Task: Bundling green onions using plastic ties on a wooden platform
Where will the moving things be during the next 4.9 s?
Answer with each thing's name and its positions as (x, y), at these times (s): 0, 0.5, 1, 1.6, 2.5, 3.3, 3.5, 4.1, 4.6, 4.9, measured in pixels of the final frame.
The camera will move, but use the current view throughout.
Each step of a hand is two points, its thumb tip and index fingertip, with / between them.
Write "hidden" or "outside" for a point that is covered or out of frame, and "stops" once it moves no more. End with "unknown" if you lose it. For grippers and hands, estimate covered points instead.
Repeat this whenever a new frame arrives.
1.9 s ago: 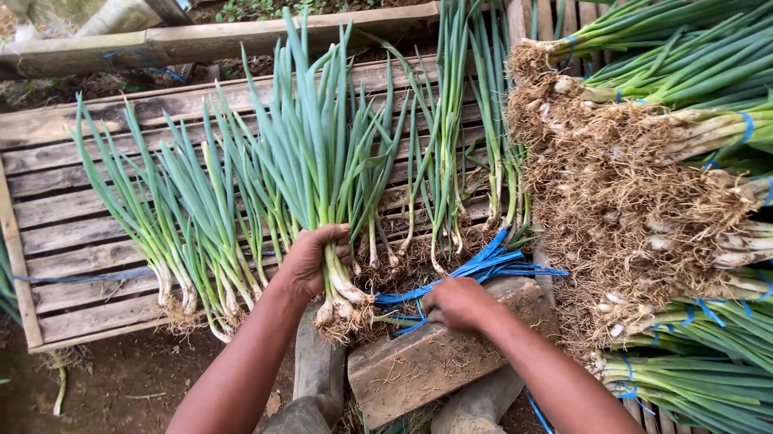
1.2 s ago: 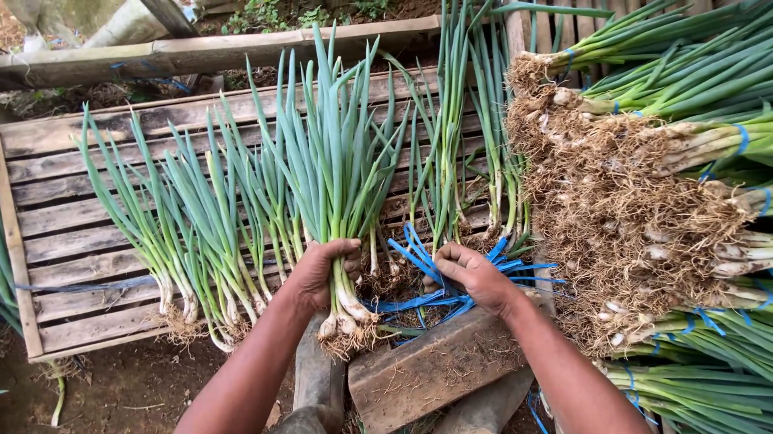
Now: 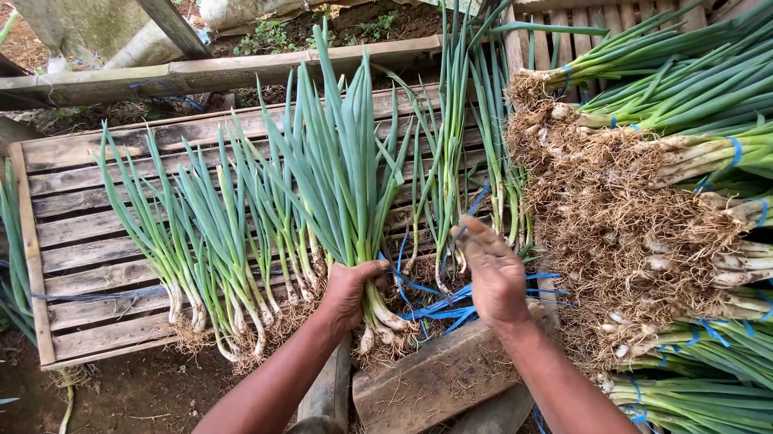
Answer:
bunch of green onions: (354, 219) (344, 210) (346, 212) (288, 207) (378, 222) (316, 231) (319, 233) (349, 231) (385, 231) (388, 239)
blue plastic tie: (417, 275) (407, 254) (399, 254) (412, 241) (410, 288) (397, 271) (384, 268) (402, 279) (391, 297) (395, 290)
left hand: (390, 266)/(379, 271) (394, 263)/(388, 242) (388, 275)/(381, 259) (338, 240)/(328, 228) (412, 283)/(410, 268) (370, 243)/(374, 258) (365, 230)/(378, 246) (382, 239)/(396, 261) (412, 262)/(394, 287) (401, 275)/(393, 277)
right hand: (468, 247)/(465, 224) (448, 281)/(446, 230) (420, 277)/(410, 242) (482, 246)/(485, 251) (420, 278)/(423, 285) (411, 289)/(407, 294) (380, 330)/(378, 332) (452, 311)/(428, 281) (411, 299)/(405, 297) (408, 295)/(401, 290)

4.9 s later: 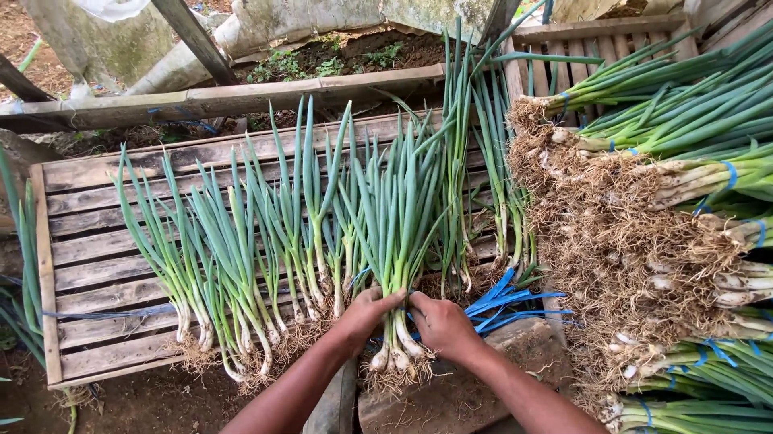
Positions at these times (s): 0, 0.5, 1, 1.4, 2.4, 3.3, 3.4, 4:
bunch of green onions: (395, 256) (389, 258) (392, 254) (406, 256) (405, 255) (403, 227) (387, 215) (370, 222)
blue plastic tie: (401, 306) (404, 304) (396, 307) (406, 316) (406, 315) (407, 298) (398, 282) (385, 283)
left hand: (408, 292)/(400, 294) (403, 304)/(402, 301) (380, 283)/(391, 283) (395, 313)/(404, 314) (406, 317)/(393, 326) (401, 301)/(396, 311) (390, 287)/(386, 294) (375, 285)/(375, 290)
right hand: (415, 312)/(407, 307) (412, 308)/(411, 310) (420, 311)/(413, 308) (429, 317)/(430, 321) (430, 314)/(425, 314) (426, 305)/(414, 298) (412, 288)/(402, 283) (400, 283)/(397, 286)

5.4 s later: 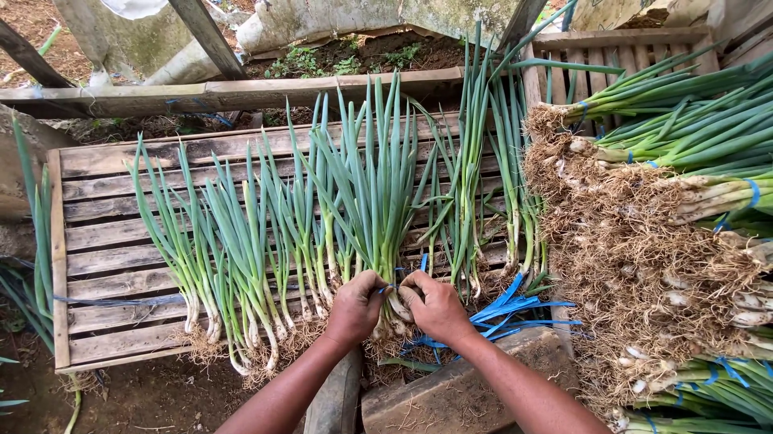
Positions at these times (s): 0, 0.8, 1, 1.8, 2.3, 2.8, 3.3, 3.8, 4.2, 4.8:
left hand: (387, 288)/(385, 291) (391, 290)/(384, 298) (396, 296)/(387, 304) (398, 303)/(390, 306) (398, 305)/(390, 308) (398, 305)/(389, 310) (398, 303)/(389, 310) (397, 304)/(388, 310) (394, 302)/(385, 306) (390, 297)/(381, 306)
right hand: (403, 287)/(402, 290) (402, 282)/(392, 279) (396, 283)/(385, 285) (395, 287)/(391, 288) (397, 286)/(392, 290) (399, 286)/(393, 293) (398, 286)/(392, 292) (396, 287)/(396, 290) (393, 288)/(391, 284) (389, 294)/(390, 290)

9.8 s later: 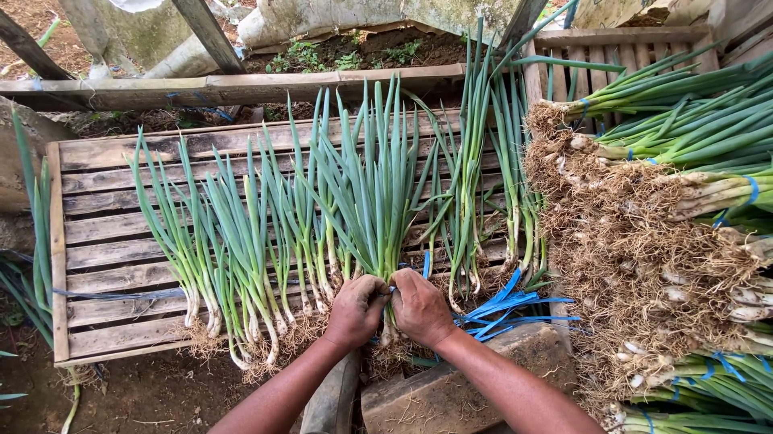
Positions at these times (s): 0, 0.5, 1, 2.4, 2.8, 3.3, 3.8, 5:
left hand: (388, 295)/(384, 295) (385, 293)/(384, 295) (388, 294)/(387, 299) (388, 302)/(380, 295) (371, 302)/(374, 303) (376, 293)/(379, 301) (380, 292)/(384, 298) (366, 291)/(374, 294)
right hand: (398, 290)/(392, 285) (397, 291)/(393, 284) (390, 282)/(399, 273) (419, 263)/(412, 273) (400, 268)/(394, 280) (405, 270)/(398, 282) (410, 264)/(402, 275) (408, 273)/(401, 289)

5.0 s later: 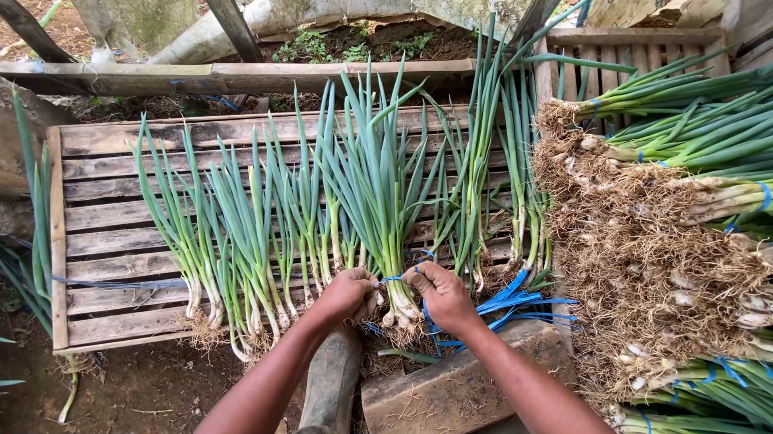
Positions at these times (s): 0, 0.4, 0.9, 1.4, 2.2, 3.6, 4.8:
blue plastic tie: (393, 278) (396, 279) (401, 279) (395, 272) (397, 278) (404, 266) (400, 282)
left hand: (369, 286)/(377, 290) (387, 279)/(391, 278) (396, 288)/(404, 284) (391, 282)/(395, 284) (392, 284)/(395, 285) (397, 288)/(396, 284) (396, 289)/(398, 285)
right hand: (414, 270)/(406, 285) (391, 294)/(385, 302) (402, 272)/(400, 287) (401, 285)/(400, 280) (403, 281)/(408, 288) stops

